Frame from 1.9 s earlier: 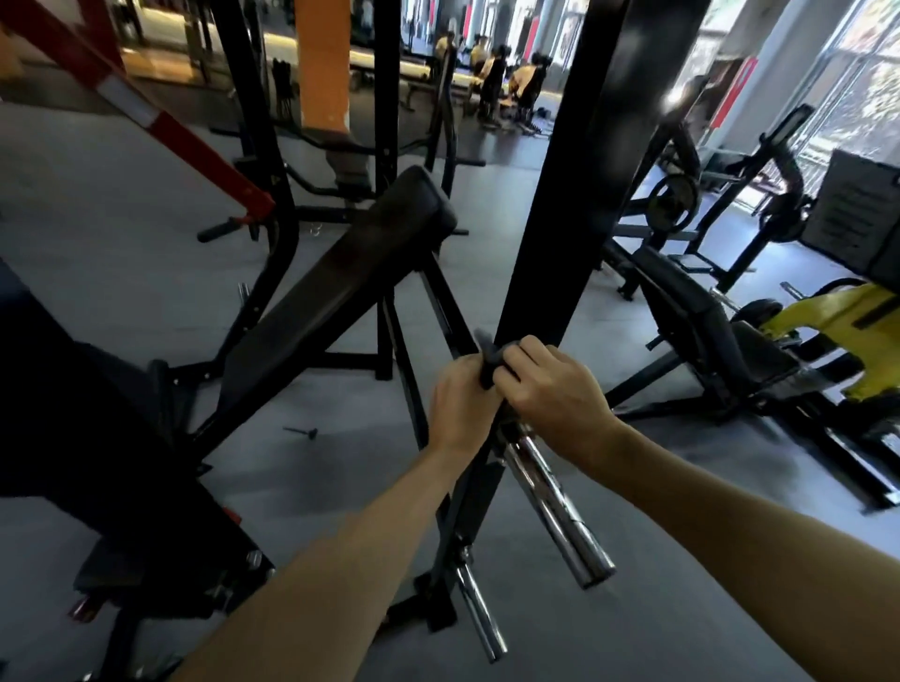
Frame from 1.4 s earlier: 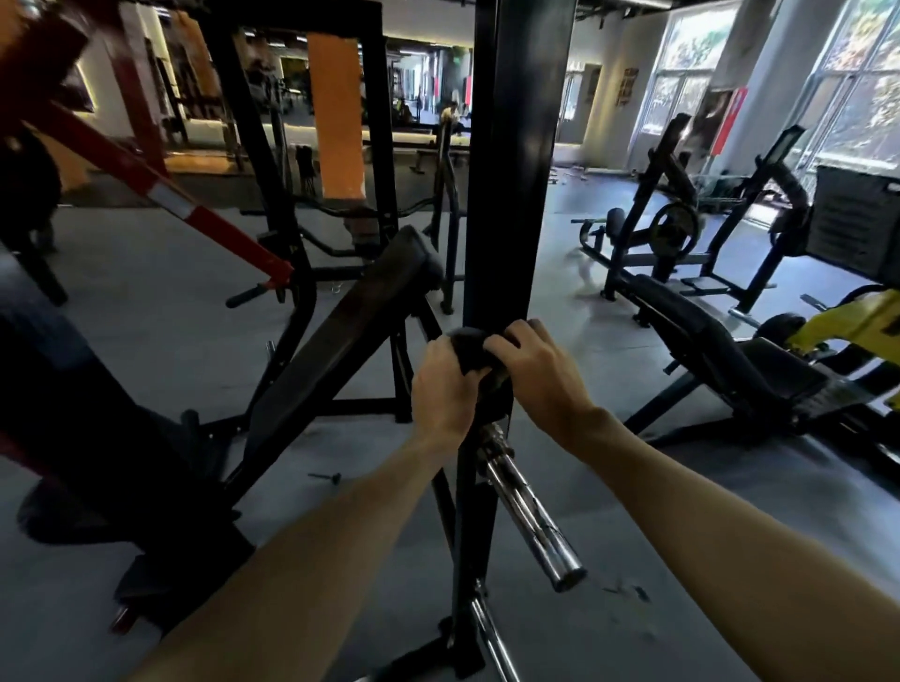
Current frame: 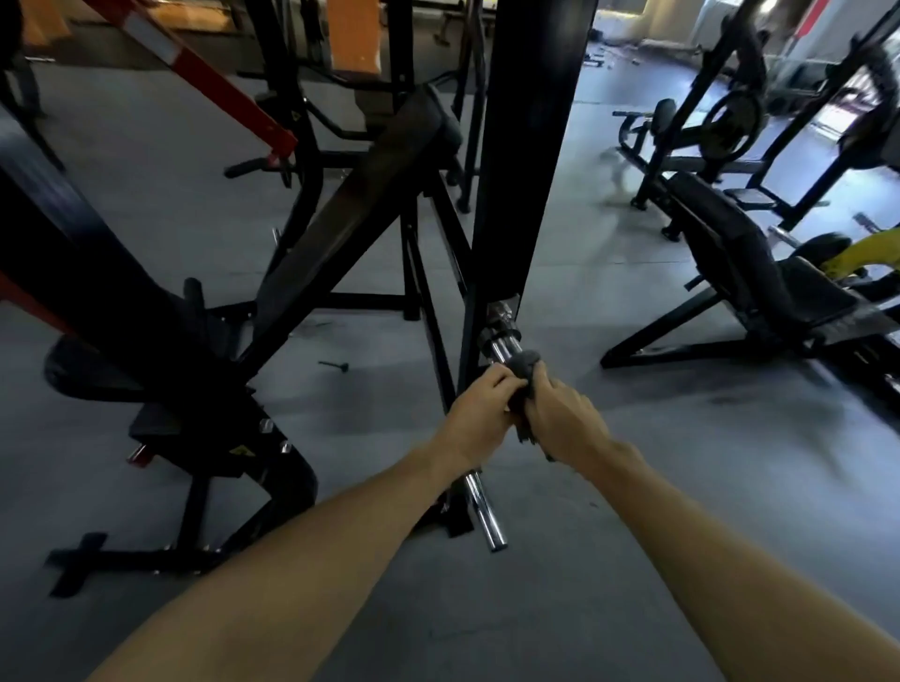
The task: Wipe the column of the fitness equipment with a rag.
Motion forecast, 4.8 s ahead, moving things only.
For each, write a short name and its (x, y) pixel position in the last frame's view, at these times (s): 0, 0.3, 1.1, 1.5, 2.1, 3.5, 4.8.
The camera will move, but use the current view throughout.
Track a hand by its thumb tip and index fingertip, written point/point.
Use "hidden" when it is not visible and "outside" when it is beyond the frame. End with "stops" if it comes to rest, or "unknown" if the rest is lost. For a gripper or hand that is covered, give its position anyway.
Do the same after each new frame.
dark gray rag: (522, 377) (548, 426) (508, 334) (536, 440) (524, 356) (415, 463) (474, 366)
left hand: (511, 407)/(524, 381) (515, 440)/(550, 408) (463, 388)/(497, 345) (508, 436)/(550, 404) (493, 405)/(517, 364) (403, 455)/(395, 446) (464, 371)/(458, 357)
right hand: (526, 393)/(537, 363) (543, 444)/(564, 399) (504, 382)/(517, 329) (543, 446)/(555, 407) (514, 405)/(533, 363) (415, 454)/(419, 478) (500, 378)/(503, 369)

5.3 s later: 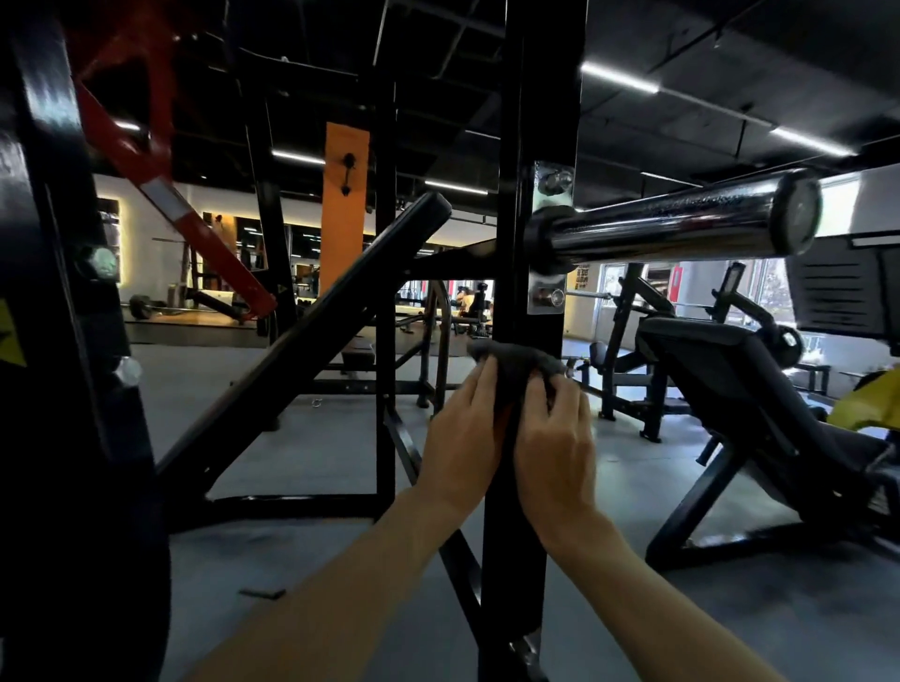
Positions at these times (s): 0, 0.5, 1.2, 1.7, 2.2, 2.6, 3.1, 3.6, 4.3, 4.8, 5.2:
dark gray rag: (515, 366) (518, 334) (514, 353) (498, 599) (504, 471) (499, 572) (478, 645) (500, 575) (502, 575) outside outside
left hand: (509, 410)/(491, 354) (514, 381)/(503, 314) (529, 386)/(501, 349) (504, 621)/(489, 590) (518, 486)/(493, 457) (506, 583)/(485, 559) (485, 677)/(477, 646) (516, 605)/(482, 573) (518, 587)/(478, 566) outside outside
right hand: (527, 417)/(540, 382) (524, 374)/(536, 337) (534, 371)/(531, 355) (506, 618)/(505, 598) (535, 480)/(526, 470) (523, 581)/(512, 572) (495, 681)/(493, 669) (527, 585)/(521, 582) (533, 581)/(524, 574) outside outside

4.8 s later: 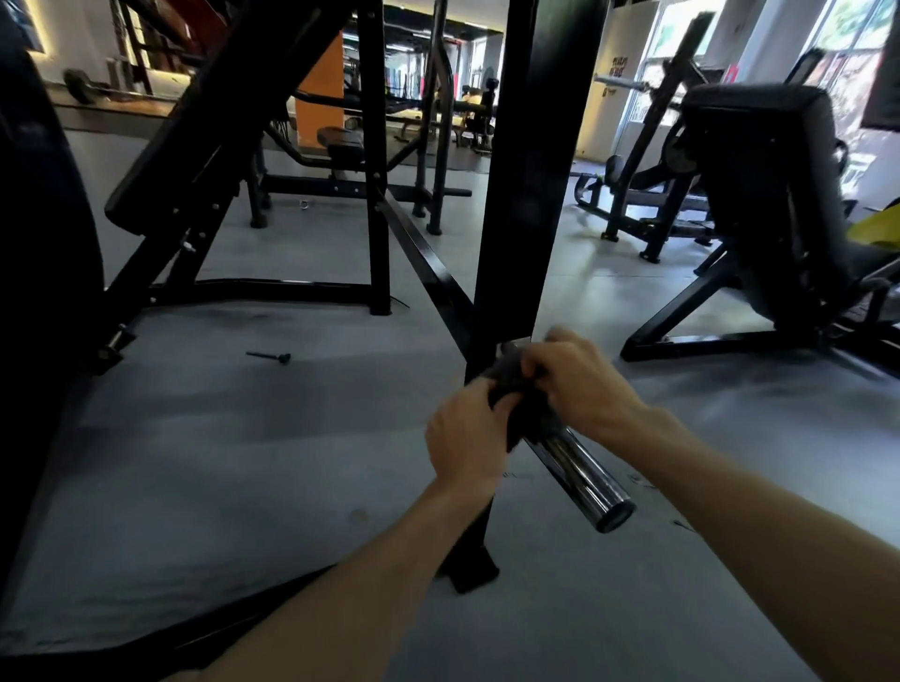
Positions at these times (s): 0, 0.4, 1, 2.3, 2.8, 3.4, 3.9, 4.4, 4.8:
dark gray rag: (515, 388) (503, 400) (539, 435) (517, 396) (524, 493) (439, 494) (472, 402) (472, 397) (467, 441)
left hand: (512, 388)/(502, 394) (470, 407)/(480, 405) (475, 376)/(522, 356) (488, 388)/(512, 353) (463, 419)/(489, 397) (437, 481)/(429, 459) (456, 402)/(459, 382) (483, 412)/(465, 377) (481, 442)/(468, 426)
right hand: (547, 377)/(529, 373) (491, 391)/(522, 402) (563, 459)/(588, 431) (548, 436)/(560, 429) (554, 498)/(557, 448) (460, 476)/(455, 484) (480, 425)/(475, 440) (490, 423)/(477, 437) (488, 457)/(493, 459)

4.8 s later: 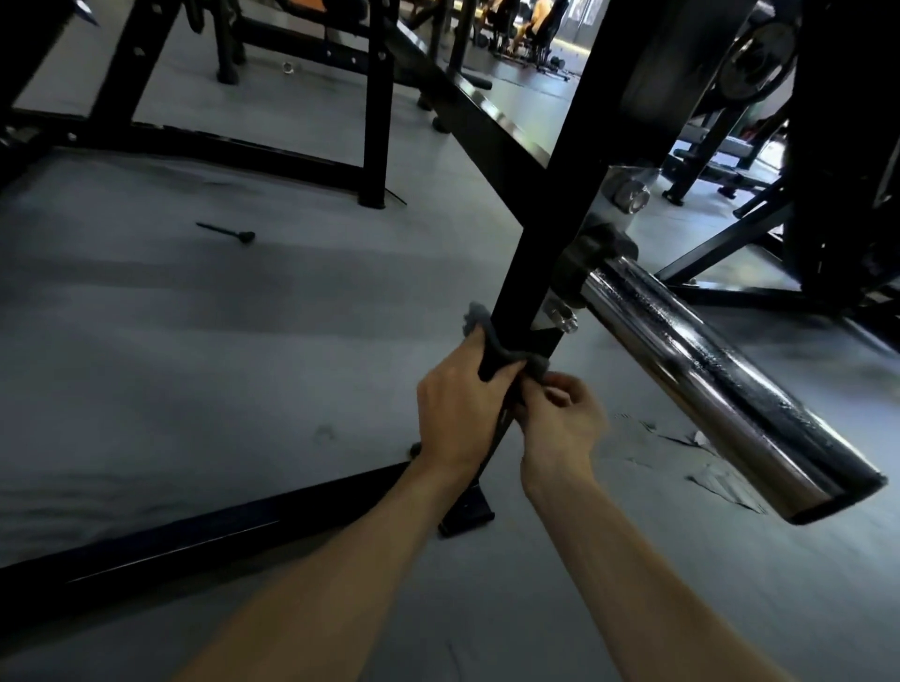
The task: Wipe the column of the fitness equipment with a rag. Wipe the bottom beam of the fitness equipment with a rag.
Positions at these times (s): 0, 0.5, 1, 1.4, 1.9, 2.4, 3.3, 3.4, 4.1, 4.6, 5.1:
dark gray rag: (498, 352) (491, 418) (499, 385) (469, 462) (452, 477) (414, 481) (390, 483) (373, 483) (184, 523) (177, 550) outside
left hand: (521, 353)/(502, 330) (521, 415)/(465, 395) (532, 392)/(476, 371) (491, 464)/(452, 442) (439, 466)/(440, 460) (390, 493)/(409, 443) (353, 499)/(362, 454) (334, 502)/(345, 457) (116, 604)/(135, 538) outside/(29, 574) outside
right hand: (523, 377)/(531, 380) (505, 436)/(509, 438) (529, 396)/(528, 401) (487, 478)/(486, 476) (439, 497)/(445, 498) (429, 496)/(443, 491) (415, 499)/(407, 466) (397, 501)/(388, 460) (209, 544)/(198, 508) (210, 543)/(201, 503) outside

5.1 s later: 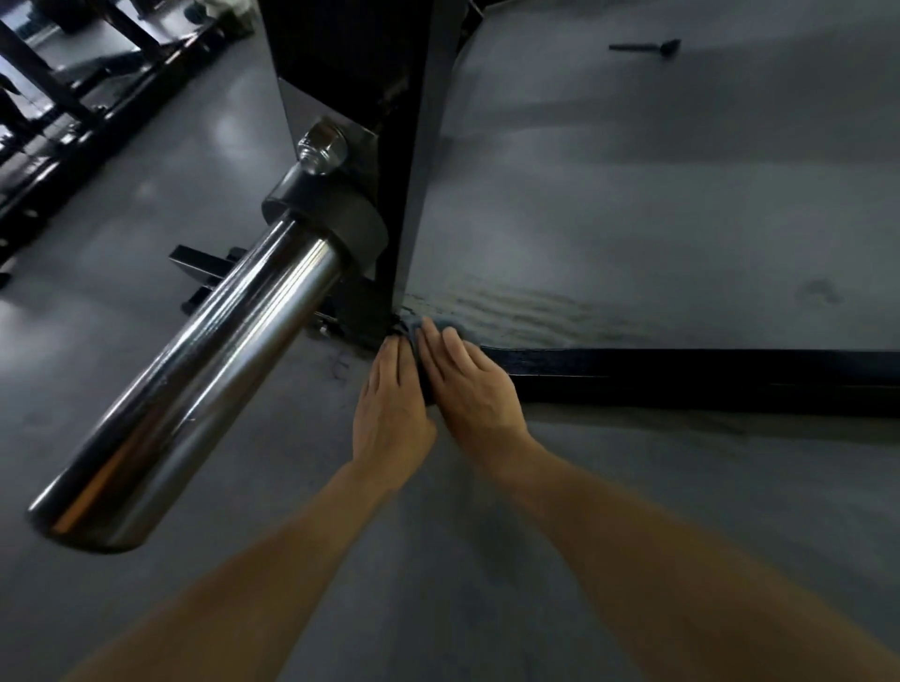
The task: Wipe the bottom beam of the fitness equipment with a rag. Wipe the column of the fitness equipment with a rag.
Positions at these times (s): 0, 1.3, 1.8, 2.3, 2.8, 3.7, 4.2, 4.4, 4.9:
dark gray rag: (418, 346) outside outside outside hidden hidden hidden hidden hidden
left hand: (410, 405)/(400, 339) outside outside outside unknown
right hand: (438, 376)/(423, 320) outside outside outside unknown

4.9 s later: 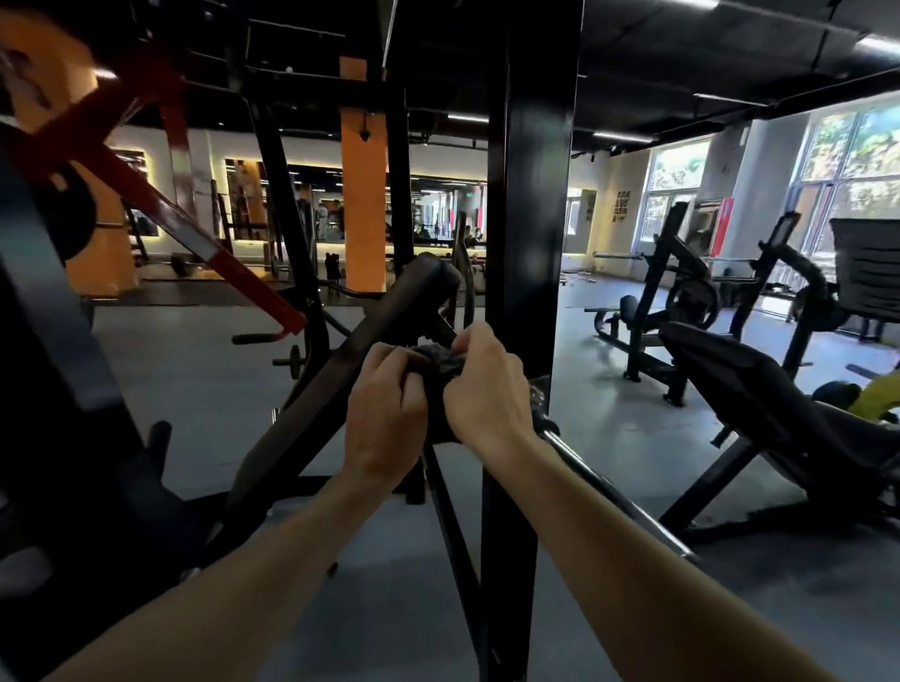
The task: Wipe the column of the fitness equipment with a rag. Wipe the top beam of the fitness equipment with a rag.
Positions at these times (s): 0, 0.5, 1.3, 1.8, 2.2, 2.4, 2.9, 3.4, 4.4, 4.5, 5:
dark gray rag: (437, 377) (513, 215) outside outside outside outside outside outside outside outside outside
left hand: (412, 370)/(430, 375) (478, 186)/(490, 166) outside outside outside outside outside outside outside outside outside
right hand: (463, 374)/(454, 349) (525, 163)/(520, 165) outside outside outside outside outside outside outside outside outside

